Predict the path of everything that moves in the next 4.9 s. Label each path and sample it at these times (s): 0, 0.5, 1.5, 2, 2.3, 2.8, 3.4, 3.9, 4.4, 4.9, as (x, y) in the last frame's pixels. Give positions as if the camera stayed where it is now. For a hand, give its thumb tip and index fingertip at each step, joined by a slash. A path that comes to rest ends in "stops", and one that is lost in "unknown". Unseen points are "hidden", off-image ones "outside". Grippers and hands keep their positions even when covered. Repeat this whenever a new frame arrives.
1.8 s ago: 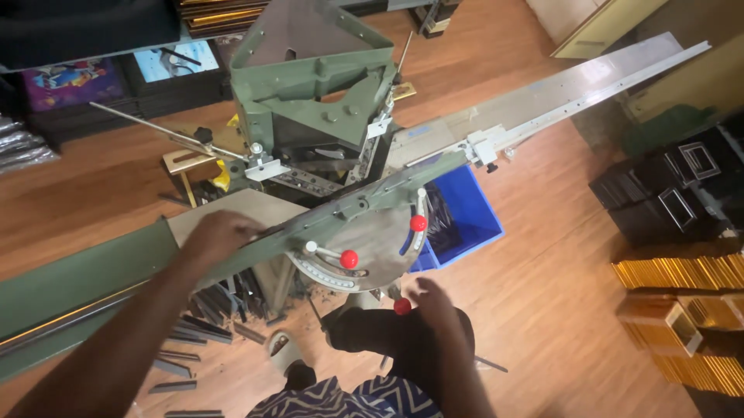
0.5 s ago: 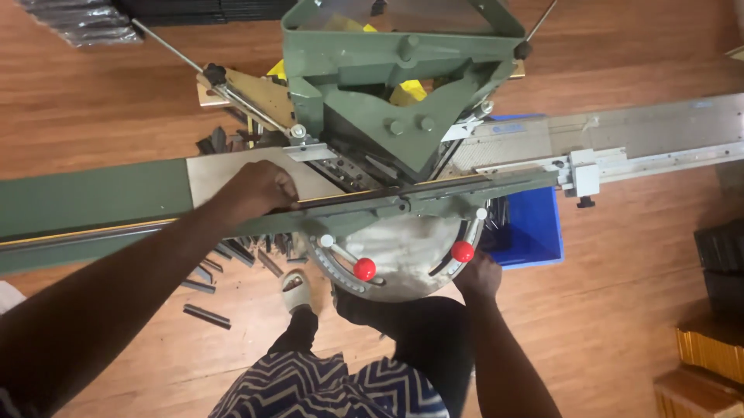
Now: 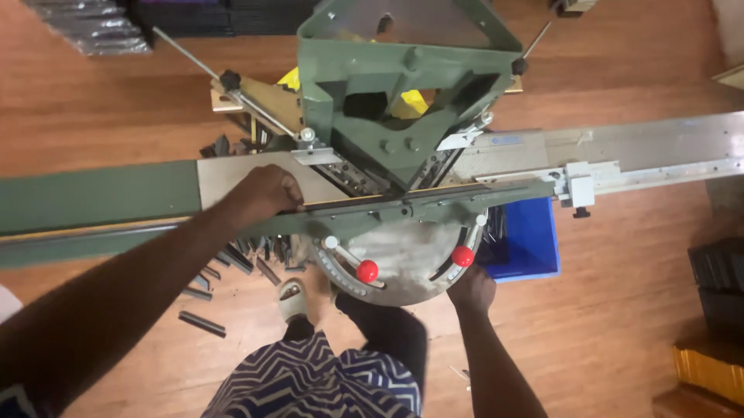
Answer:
long black and gold moulding strip: (180, 222) (183, 224) (167, 231) (125, 240) (154, 239) (145, 234) (161, 230) stops
lever with red knob: (471, 286) (488, 257) (405, 375) (405, 375) (405, 375) (405, 375) (401, 342) (484, 278) (480, 288) (494, 267)
green V-shaped cutter head: (395, 130) (402, 134) (383, 135) (383, 135) (383, 135) (383, 135) (380, 113) (405, 133) (395, 141) (405, 138)
short black moulding piece: hidden hidden (450, 187) (488, 207) (569, 228) (525, 250) hidden hidden hidden hidden
left hand: (296, 207)/(296, 205) (295, 208)/(297, 207) (294, 210)/(298, 206) (238, 230)/(242, 224) (283, 226)/(283, 217) (263, 216)/(266, 210) (275, 215)/(278, 213) (283, 218)/(284, 215) stops
right hand: (451, 269)/(460, 269) (462, 250)/(471, 247) (442, 306)/(455, 284) (497, 222)/(491, 201) (530, 222)/(529, 219) (505, 268)/(514, 256) (402, 304)/(413, 299) (461, 264)/(470, 261) (458, 268)/(467, 268) (470, 256)/(477, 255)

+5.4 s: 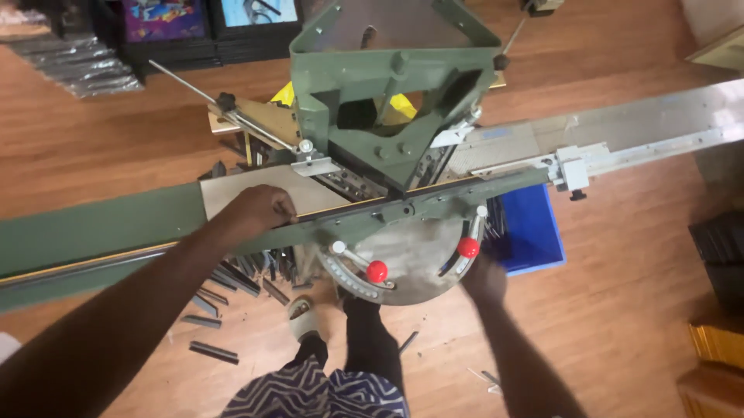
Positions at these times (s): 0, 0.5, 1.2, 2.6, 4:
long black and gold moulding strip: (174, 246) (176, 251) (131, 273) (190, 250) (196, 246)
lever with red knob: (484, 278) (423, 333) (423, 333) (426, 329) (496, 246)
green V-shaped cutter head: (389, 137) (404, 96) (404, 96) (397, 105) (399, 140)
short black moulding piece: (442, 186) (442, 186) (473, 193) hidden hidden
left hand: (289, 219)/(292, 218) (294, 223)/(297, 220) (244, 243)/(253, 237) (297, 226)/(301, 221) (300, 224)/(302, 224)
right hand: (459, 265)/(467, 264) (462, 284)/(472, 272) (493, 206)/(486, 182) (418, 304)/(428, 300) (474, 245)/(478, 239)

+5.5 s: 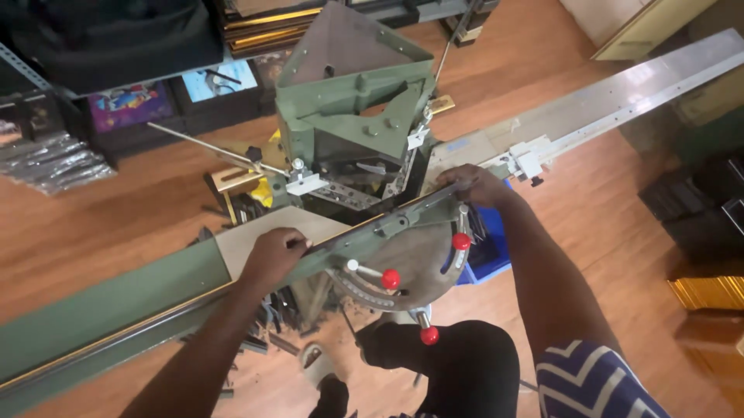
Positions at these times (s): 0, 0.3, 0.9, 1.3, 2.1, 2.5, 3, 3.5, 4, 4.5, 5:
long black and gold moulding strip: (192, 304) (171, 308) (208, 294) (212, 302) (209, 291) (211, 288) (206, 292) (206, 292) (194, 303) (180, 313) (185, 303)
lever with red knob: (430, 334) (430, 334) (430, 334) (420, 338) (470, 261) (470, 270) (476, 246) (476, 258) (438, 333) stops
green V-shaped cutter head: (370, 123) (370, 123) (370, 123) (370, 123) (376, 155) (374, 165) (377, 159) (372, 167) (364, 141) stops
short black moulding piece: (436, 192) (486, 180) (510, 242) hidden hidden hidden hidden hidden hidden hidden hidden
short black moulding piece: hidden hidden hidden hidden hidden hidden hidden (420, 206) (420, 206) (442, 201) (497, 261)
left hand: (308, 245)/(303, 246) (264, 270)/(265, 269) (321, 241)/(326, 235) (297, 262)/(299, 258) (302, 253)/(299, 253) (305, 253)/(303, 252) (307, 253)/(303, 253) (304, 250)/(303, 252) (303, 256)/(301, 252) (282, 260)/(279, 257) (303, 251)/(306, 248)
right hand: (460, 202)/(440, 186) (469, 204)/(463, 193) (503, 250)/(504, 254) (394, 335)/(407, 317) (449, 266)/(455, 265) (448, 269)/(457, 271) (452, 253)/(458, 248) (453, 259)/(460, 254) (454, 286)/(462, 279) (454, 211)/(441, 190) (482, 250)/(482, 256)

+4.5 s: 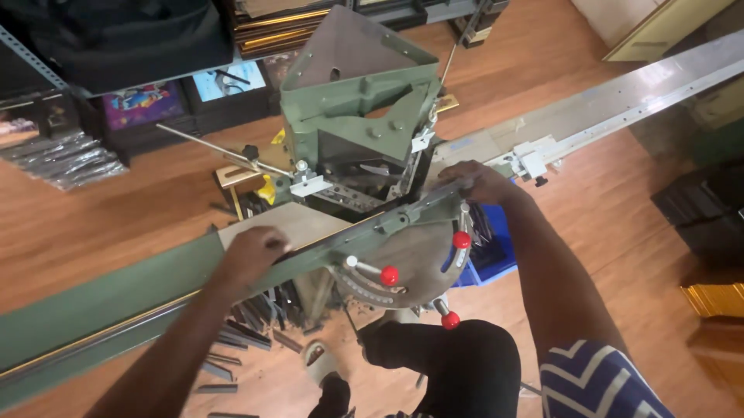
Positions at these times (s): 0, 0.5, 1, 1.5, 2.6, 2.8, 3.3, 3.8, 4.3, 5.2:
long black and gold moulding strip: (189, 300) (193, 291) (207, 284) (216, 278) (212, 282) (211, 279) (212, 279) (200, 289) (209, 287) (197, 298)
lever with red knob: (450, 320) (450, 320) (436, 314) (473, 270) (478, 255) (477, 256) (478, 242) (479, 257) (437, 327) (437, 327)
green V-shaped cutter head: (372, 125) (372, 125) (372, 125) (376, 144) (370, 161) (370, 164) (376, 156) (369, 165) (367, 133) (367, 133)
short black moulding piece: (445, 189) (501, 248) hidden hidden hidden hidden hidden hidden hidden hidden
short black moulding piece: hidden hidden hidden hidden hidden hidden hidden (422, 197) (422, 197) (459, 192)
left hand: (287, 248)/(284, 245) (308, 239)/(311, 237) (299, 244)/(301, 239) (307, 245)/(305, 242) (305, 244)/(307, 241) (306, 243)/(306, 240) (305, 243)/(306, 241) (303, 246)/(305, 242) (316, 237)/(306, 242) (312, 240)/(304, 244)
right hand: (458, 197)/(444, 177) (486, 237)/(486, 242) (413, 310)/(432, 290) (450, 263)/(462, 264) (457, 247)/(463, 245) (454, 249)/(462, 248) (456, 240)/(462, 237) (453, 251)/(464, 247) (461, 274)/(462, 271) (468, 194)/(463, 183)

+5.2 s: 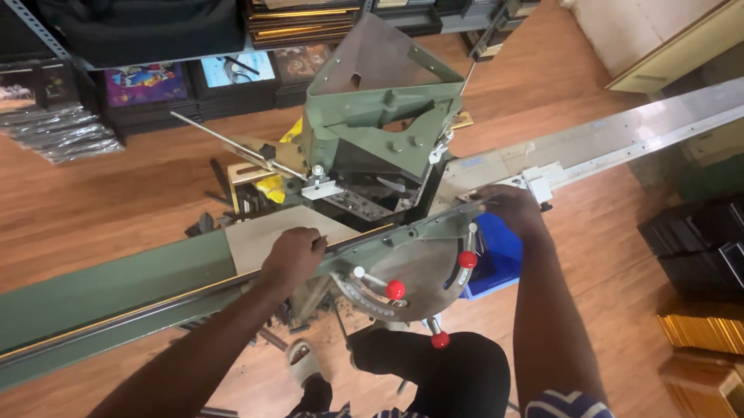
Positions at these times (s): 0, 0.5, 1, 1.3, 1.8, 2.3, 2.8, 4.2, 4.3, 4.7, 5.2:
long black and gold moulding strip: (203, 291) (199, 294) (184, 295) (227, 282) (223, 279) (228, 272) (233, 269) (229, 276) stops
lever with red knob: (441, 340) (441, 340) (438, 341) (438, 344) (440, 331) (485, 270) (482, 273) (448, 327) (454, 324) stops
green V-shaped cutter head: (387, 137) (387, 137) (387, 137) (387, 137) (394, 138) (398, 156) (386, 167) (399, 135) stops
short black moulding piece: (474, 204) (530, 271) hidden hidden hidden hidden hidden hidden hidden hidden hidden
left hand: (325, 241)/(317, 245) (324, 243)/(316, 247) (297, 251)/(294, 248) (344, 237)/(349, 233) (317, 246)/(320, 244) (318, 241)/(320, 240) (319, 241)/(319, 241) (332, 227)/(315, 239) (332, 229)/(315, 240) (331, 229)/(321, 235) (339, 237)/(321, 241)
right hand: (487, 208)/(482, 197) (502, 278)/(504, 266) (420, 337)/(430, 324) (414, 328)/(427, 322) (430, 307)/(438, 309) (462, 264)/(471, 266) (460, 263)/(469, 266) (443, 305)/(443, 289) (480, 259)/(479, 250) (475, 202)/(456, 188) (474, 208)/(458, 194)

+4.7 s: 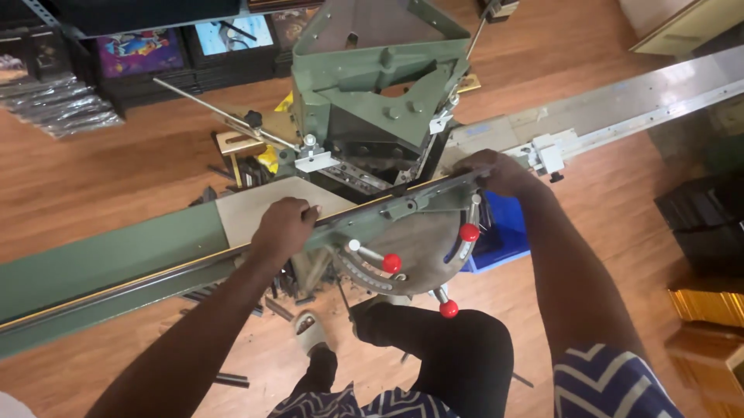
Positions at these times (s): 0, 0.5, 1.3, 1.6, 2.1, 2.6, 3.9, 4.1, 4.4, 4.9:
long black and gold moulding strip: (203, 262) (208, 260) (205, 259) (214, 255) (213, 258) (230, 260) (212, 259) (210, 261) stops
lever with red knob: (449, 309) (449, 309) (449, 309) (449, 309) (449, 309) (460, 313) (492, 272) (488, 274) (497, 257) (494, 261)
green V-shaped cutter head: (391, 107) (391, 107) (391, 107) (391, 107) (391, 107) (391, 107) (395, 151) (395, 144) (402, 141) (394, 146)
short black moulding piece: (442, 180) (451, 182) (476, 165) (553, 218) hidden hidden hidden hidden hidden hidden
left hand: (319, 210)/(309, 216) (327, 218)/(308, 221) (326, 217)/(307, 219) (326, 216)/(310, 217) (274, 233)/(278, 228) (335, 223)/(337, 217) (309, 232)/(309, 230) stops
right hand: (476, 183)/(456, 167) (474, 189)/(458, 174) (507, 177)/(498, 160) (533, 237)/(528, 240) (493, 280)/(492, 270) (441, 302)/(452, 296) (472, 260)/(481, 266) (471, 260)/(479, 266) (475, 248)/(482, 248) (475, 249)/(482, 250)

